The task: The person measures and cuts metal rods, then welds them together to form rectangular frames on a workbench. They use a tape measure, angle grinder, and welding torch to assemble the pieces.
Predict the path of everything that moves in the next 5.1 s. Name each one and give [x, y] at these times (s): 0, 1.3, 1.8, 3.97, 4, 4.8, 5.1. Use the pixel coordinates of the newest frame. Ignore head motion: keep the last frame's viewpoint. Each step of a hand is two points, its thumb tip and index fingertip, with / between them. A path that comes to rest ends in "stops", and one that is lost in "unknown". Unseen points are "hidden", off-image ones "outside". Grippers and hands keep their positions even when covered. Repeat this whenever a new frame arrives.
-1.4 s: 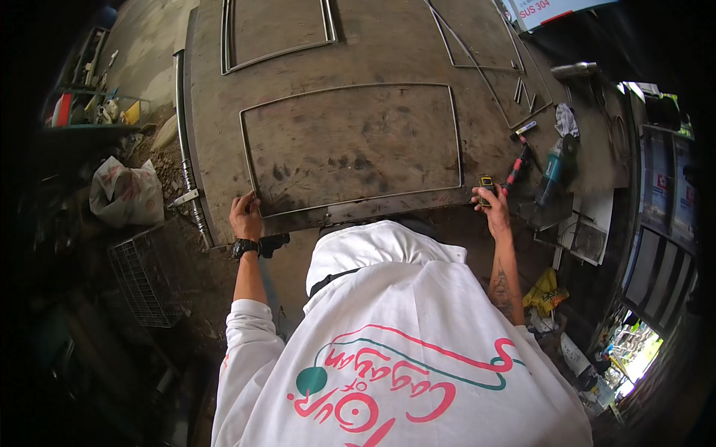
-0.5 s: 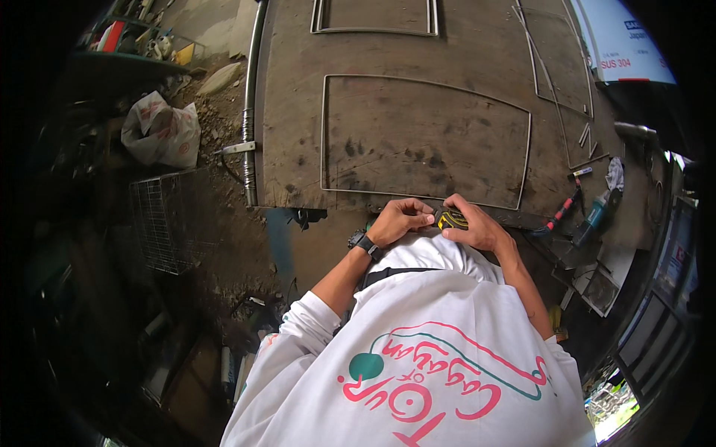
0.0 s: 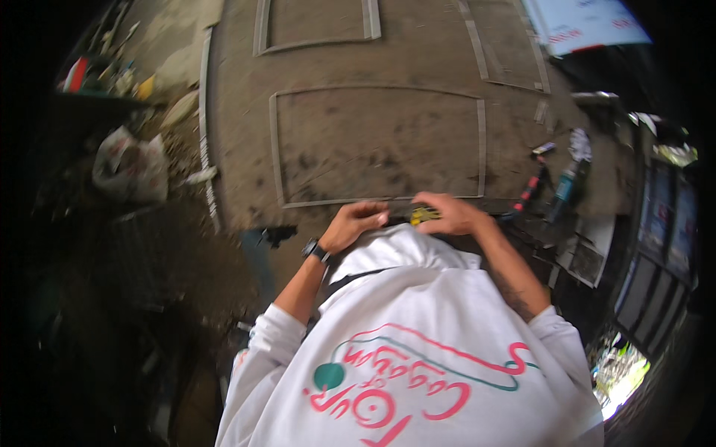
yellow and black tape measure: [424, 215] [423, 101] [519, 120] [519, 193] [521, 193] [514, 194] [506, 197]
left hand: [383, 216]/[385, 211] [272, 122]/[264, 109] [247, 133]/[245, 118] [268, 210]/[255, 200] [270, 208]/[259, 199] [247, 205]/[242, 199] [241, 205]/[236, 201]
right hand: [421, 232]/[415, 208] [413, 104]/[420, 91] [514, 121]/[513, 114] [519, 198]/[516, 183] [521, 199]/[518, 184] [510, 200]/[514, 186] [503, 203]/[512, 189]

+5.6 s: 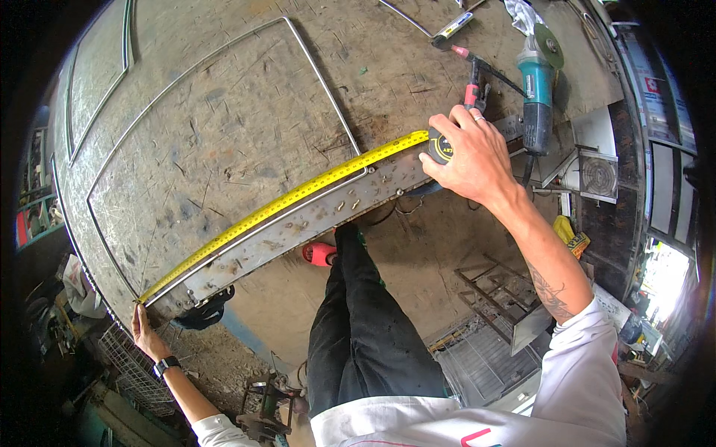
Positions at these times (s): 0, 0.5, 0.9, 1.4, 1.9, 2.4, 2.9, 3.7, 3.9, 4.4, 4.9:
yellow and black tape measure: [442, 145] [449, 152] [496, 242] [433, 133] [396, 116] [426, 117] [426, 125] stops
rectangular steel rod frame: [226, 149] [226, 149] [226, 149] [222, 151] [212, 159] hidden [117, 52] hidden hidden hidden hidden
left hand: [139, 309]/[137, 303] [142, 309]/[140, 303] [152, 293]/[152, 288] [164, 262]/[150, 263] [136, 277]/[139, 273] unknown
right hand: [429, 156]/[438, 127] [436, 161]/[445, 137] [486, 255]/[490, 233] [417, 130]/[438, 124] [384, 111]/[404, 95] [417, 120]/[436, 110] [404, 269]/[408, 271] [353, 288]/[354, 291] [359, 268]/[364, 265] [305, 265]/[306, 248] [352, 277]/[355, 272]

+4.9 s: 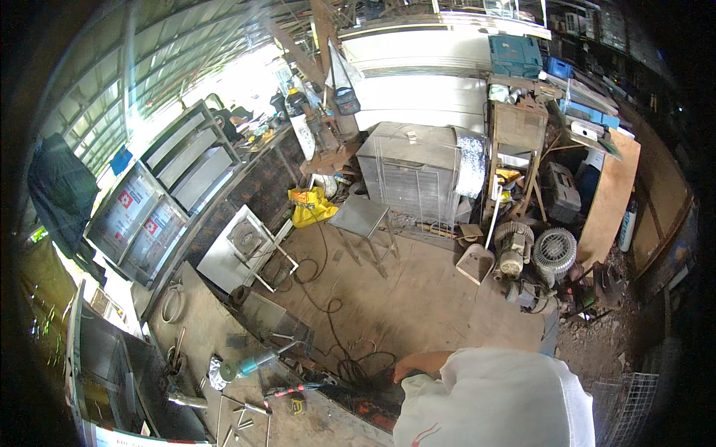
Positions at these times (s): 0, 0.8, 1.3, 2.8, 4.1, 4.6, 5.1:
red and black TIG welding torch: [292, 390] [292, 390] [292, 390] [295, 413] [307, 423] outside outside
left hand: [393, 424]/[389, 420] outside outside/[400, 445] outside outside outside outside
right hand: [397, 384]/[397, 380] [378, 391]/[381, 386] [364, 401]/[364, 395] [260, 424]/[253, 423] [285, 438]/[276, 436] outside outside

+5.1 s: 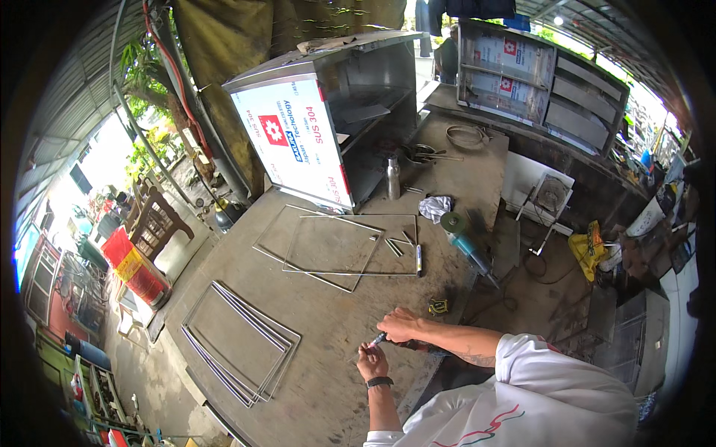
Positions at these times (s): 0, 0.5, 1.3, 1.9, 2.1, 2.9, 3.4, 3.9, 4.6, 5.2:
thin tungsten electrode rod: hidden hidden hidden hidden hidden hidden hidden [509, 280] [523, 266] [526, 225]
left hand: [355, 349]/[360, 345] [354, 363]/[361, 360] [328, 422]/[332, 416] [407, 446]/[410, 443] outside/[419, 445] [426, 431]/[429, 431] [414, 329]/[413, 330] [499, 303]/[497, 312] [469, 270]/[452, 275] [457, 249]/[441, 259]
right hand: [389, 335]/[388, 330] [386, 342]/[382, 339] [383, 327]/[381, 326] [352, 146]/[341, 136] [351, 150]/[337, 144] [321, 157]/[328, 137] [413, 273]/[408, 279] [510, 279]/[502, 284] [524, 274]/[519, 274] [533, 218]/[528, 218]

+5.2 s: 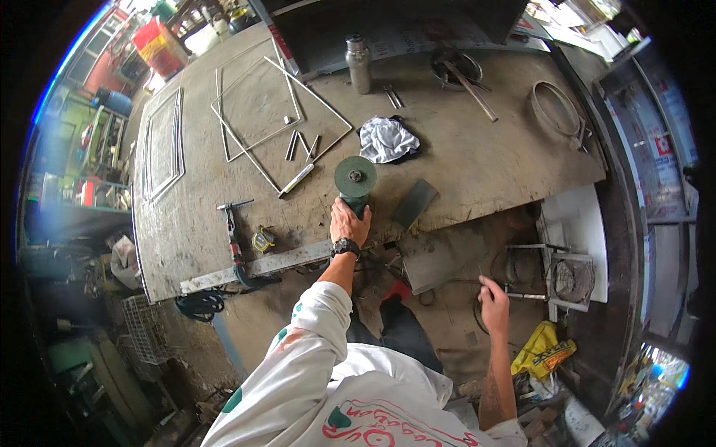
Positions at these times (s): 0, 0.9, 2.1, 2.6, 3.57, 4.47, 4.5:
thin tungsten electrode rod: [468, 280] [381, 184] [379, 184] [382, 183] [381, 183] [374, 192] [372, 193]
right hand: [483, 287]/[482, 279] [392, 194]/[387, 185] [389, 194]/[385, 189] [389, 193]/[388, 189] [389, 188]/[390, 189] [385, 205]/[378, 200] [385, 209]/[376, 204]

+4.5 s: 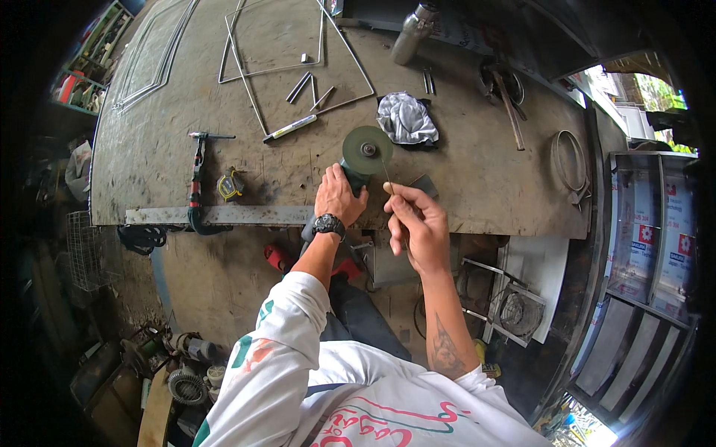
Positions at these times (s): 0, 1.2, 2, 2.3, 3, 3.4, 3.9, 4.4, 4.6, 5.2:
red and black TIG welding torch: [196, 171] [196, 171] [196, 171] [196, 171] [214, 162] [199, 176] [154, 218] [173, 227] stops
teal angle grinder: [357, 171] [357, 166] [351, 166] [342, 180] stops
thin tungsten electrode rod: [386, 173] [387, 159] [437, 242] [379, 250] [153, 195] [132, 190] [134, 177] [133, 190] [135, 191] [144, 185]
left hand: [362, 188]/[337, 167] [364, 185]/[338, 162] [353, 190]/[326, 159] [316, 250]/[316, 240] [151, 193]/[156, 189] [128, 191]/[133, 184] [131, 180]/[136, 173] [129, 192]/[132, 185] [136, 195]/[138, 189] [145, 189]/[148, 185]
right hand: [395, 198]/[385, 187] [392, 174]/[391, 164] [439, 262]/[448, 249] [383, 269]/[385, 258] [229, 139]/[228, 128] [212, 158]/[221, 164] [173, 228]/[175, 217] [190, 239]/[193, 228] stops

